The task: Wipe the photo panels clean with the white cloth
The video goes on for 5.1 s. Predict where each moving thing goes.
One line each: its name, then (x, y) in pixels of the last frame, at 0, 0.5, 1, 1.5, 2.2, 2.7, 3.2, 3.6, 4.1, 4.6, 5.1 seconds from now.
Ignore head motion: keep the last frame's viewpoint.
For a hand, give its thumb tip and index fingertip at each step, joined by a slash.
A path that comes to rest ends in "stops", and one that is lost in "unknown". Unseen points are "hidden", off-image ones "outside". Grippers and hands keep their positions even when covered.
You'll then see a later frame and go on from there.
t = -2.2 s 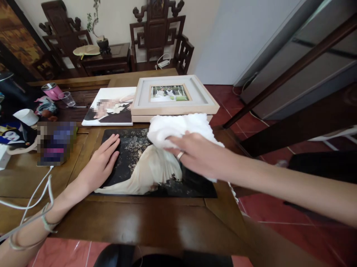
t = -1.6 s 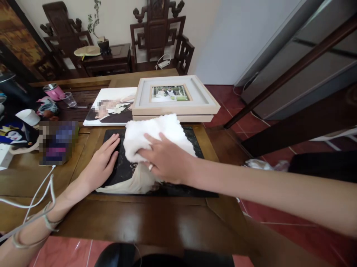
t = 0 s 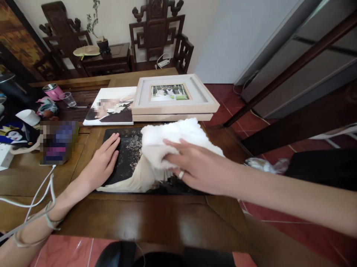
white cloth: (178, 145) (179, 190) (182, 141) (177, 172) (176, 165) (177, 153) (179, 149) (177, 164) (184, 139) (176, 160) (194, 157)
right hand: (175, 167)/(163, 168) (179, 225)/(171, 225) (178, 162)/(167, 165) (180, 206)/(165, 205) (177, 198)/(166, 198) (178, 181)/(166, 181) (178, 176)/(165, 175) (177, 199)/(165, 198) (184, 161)/(171, 166) (179, 191)/(167, 193) (192, 188)/(178, 187)

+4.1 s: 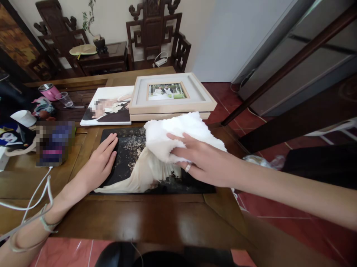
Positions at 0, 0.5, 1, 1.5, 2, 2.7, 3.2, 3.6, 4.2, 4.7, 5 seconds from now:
white cloth: (182, 139) (174, 160) (191, 156) (187, 138) (194, 181) (201, 151) (194, 173) (199, 169) (189, 143) (181, 160) (185, 135)
right hand: (181, 161)/(169, 166) (177, 191)/(164, 193) (190, 187)/(176, 187) (182, 157)/(172, 158) (192, 212)/(176, 212) (194, 176)/(179, 173) (196, 200)/(173, 197) (191, 201)/(177, 194) (184, 166)/(169, 164) (182, 200)/(165, 195) (181, 154)/(168, 153)

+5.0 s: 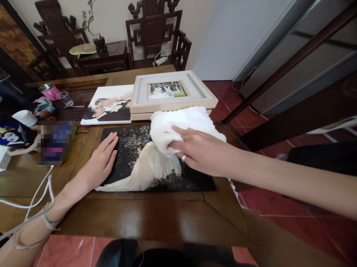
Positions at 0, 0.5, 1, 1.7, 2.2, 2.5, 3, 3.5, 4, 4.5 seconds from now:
white cloth: (185, 133) (178, 161) (186, 140) (180, 144) (175, 159) (182, 138) (174, 153) (173, 156) (184, 131) (161, 178)
right hand: (181, 152)/(168, 151) (178, 191)/(162, 187) (181, 169)/(167, 163) (178, 172)/(163, 167) (181, 191)/(164, 190) (179, 164)/(164, 161) (179, 185)/(163, 183) (176, 190)/(163, 189) (181, 152)/(167, 149) (153, 214)/(144, 208)

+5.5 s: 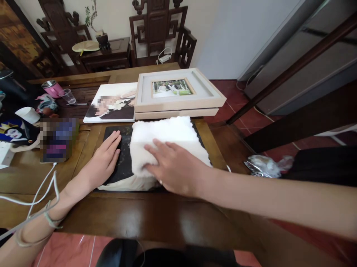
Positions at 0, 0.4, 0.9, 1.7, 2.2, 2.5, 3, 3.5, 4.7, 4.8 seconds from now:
white cloth: (167, 147) (140, 155) (160, 143) (167, 131) (160, 161) (174, 156) (183, 193) (191, 130) (190, 161) (195, 142)
left hand: (121, 151)/(123, 136) (106, 136)/(109, 123) (116, 141)/(118, 130) (124, 151)/(121, 134) stops
right hand: (155, 175)/(146, 167) (131, 187)/(124, 182) (152, 170)/(140, 163) (161, 149)/(152, 148) (159, 199)/(148, 189) (174, 189)/(158, 182) (171, 230)/(172, 227) (190, 151)/(174, 149) (187, 189)/(180, 191) (194, 171)/(182, 172)

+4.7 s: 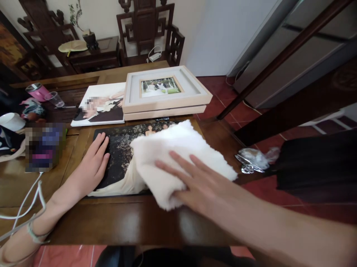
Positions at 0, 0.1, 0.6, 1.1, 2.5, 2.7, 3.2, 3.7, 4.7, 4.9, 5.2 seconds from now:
white cloth: (177, 162) (182, 142) (178, 190) (181, 166) (205, 149) (201, 185) (191, 140) (192, 176) (183, 139) (176, 182) (172, 155)
right hand: (175, 191)/(168, 193) (182, 171)/(171, 173) (168, 225)/(166, 224) (178, 199)/(177, 203) (208, 185)/(196, 184) (207, 226)/(195, 223) (206, 170)/(191, 173) (202, 219)/(191, 217) (189, 170)/(174, 167) (176, 216)/(172, 216) (187, 189)/(172, 189)

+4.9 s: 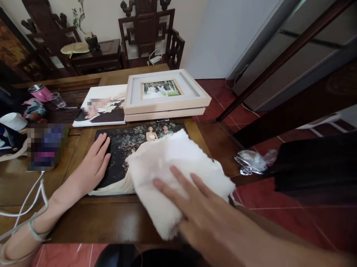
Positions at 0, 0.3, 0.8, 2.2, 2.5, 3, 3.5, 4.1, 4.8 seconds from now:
white cloth: (176, 182) (172, 155) (187, 188) (181, 162) (187, 140) (183, 160) (182, 160) (181, 162) (181, 163)
right hand: (176, 214)/(172, 215) (187, 188)/(172, 189) (185, 225)/(182, 223) (184, 197)/(174, 192) (189, 168)/(176, 164) (178, 195)/(178, 192) (178, 194)/(178, 192) (175, 197)/(175, 193) (175, 199)/(176, 195)

